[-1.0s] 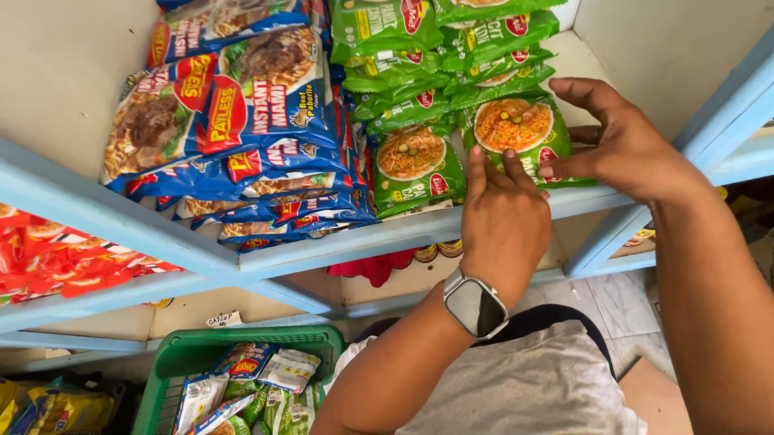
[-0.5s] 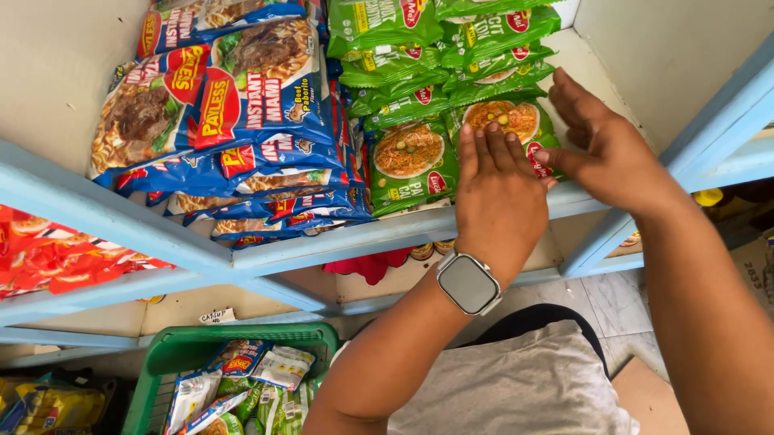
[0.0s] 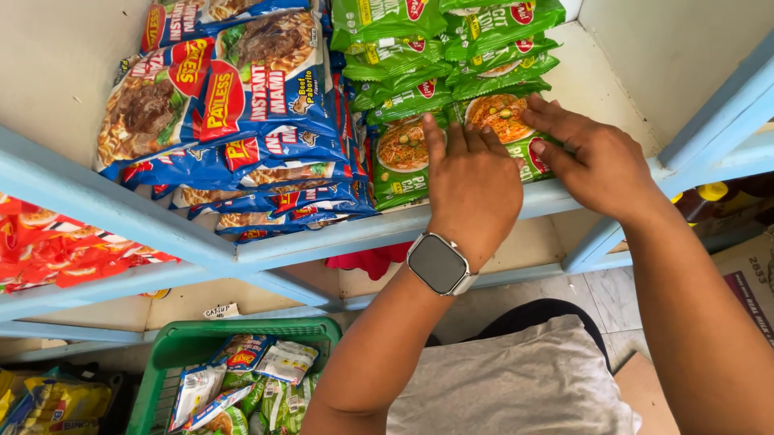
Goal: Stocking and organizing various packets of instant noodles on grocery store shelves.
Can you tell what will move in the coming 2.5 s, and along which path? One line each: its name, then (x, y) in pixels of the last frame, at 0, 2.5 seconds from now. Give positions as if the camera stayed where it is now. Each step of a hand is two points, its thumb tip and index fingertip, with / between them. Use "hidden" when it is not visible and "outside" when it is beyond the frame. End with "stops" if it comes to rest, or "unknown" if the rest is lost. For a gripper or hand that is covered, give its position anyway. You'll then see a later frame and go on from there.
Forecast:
left hand: (517, 159)/(480, 128) (319, 423)/(310, 406)
right hand: (537, 151)/(528, 111) (361, 376)/(332, 359)

